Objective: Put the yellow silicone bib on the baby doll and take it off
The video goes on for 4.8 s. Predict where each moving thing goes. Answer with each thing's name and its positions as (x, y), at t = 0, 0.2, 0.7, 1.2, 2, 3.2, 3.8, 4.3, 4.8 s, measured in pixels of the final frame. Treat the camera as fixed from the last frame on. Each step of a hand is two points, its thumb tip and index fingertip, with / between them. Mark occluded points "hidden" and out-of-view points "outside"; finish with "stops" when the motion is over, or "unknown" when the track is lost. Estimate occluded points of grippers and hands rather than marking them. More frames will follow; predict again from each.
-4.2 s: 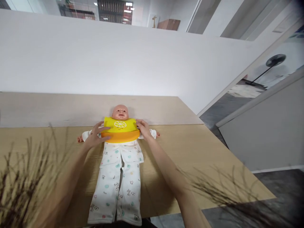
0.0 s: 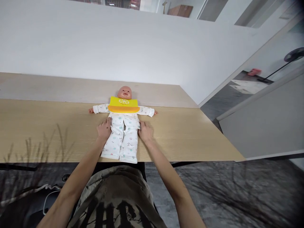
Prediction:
left hand: (109, 124)/(109, 119) (107, 125)/(108, 119) (105, 128)/(103, 124) (104, 147)/(107, 146) (116, 162)/(116, 160) unknown
right hand: (141, 128)/(139, 123) (140, 128)/(139, 124) (140, 128)/(138, 124) (140, 128)/(138, 124) (139, 128)/(138, 124) (139, 132)/(136, 129) (140, 129)/(139, 126) (140, 128)/(139, 125) (142, 133)/(140, 128)

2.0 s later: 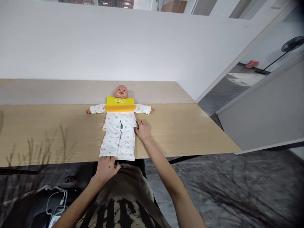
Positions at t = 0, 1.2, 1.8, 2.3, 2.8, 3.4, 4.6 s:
right hand: (137, 126)/(136, 123) (137, 131)/(134, 128) (138, 127)/(136, 124) (138, 127)/(136, 123) (140, 131)/(138, 127) (132, 155)/(133, 143) (134, 153)/(130, 148)

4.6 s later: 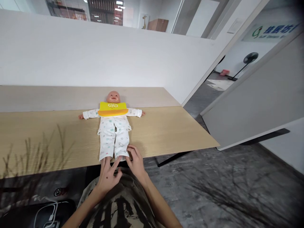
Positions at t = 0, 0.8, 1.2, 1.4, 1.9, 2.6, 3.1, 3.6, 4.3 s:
left hand: (115, 166)/(120, 157) (116, 166)/(117, 155) (115, 167)/(116, 155) (114, 167)/(116, 156) (116, 167)/(117, 156) (106, 162)/(111, 156) (86, 119)/(85, 121) (86, 121)/(85, 120) (100, 134)/(97, 128)
right hand: (128, 155)/(124, 151) (119, 152)/(113, 151) (119, 152)/(113, 152) (123, 152)/(117, 147) (129, 153)/(124, 148) (139, 137)/(138, 136) (141, 115)/(142, 115) (143, 117)/(143, 115) (129, 132)/(130, 126)

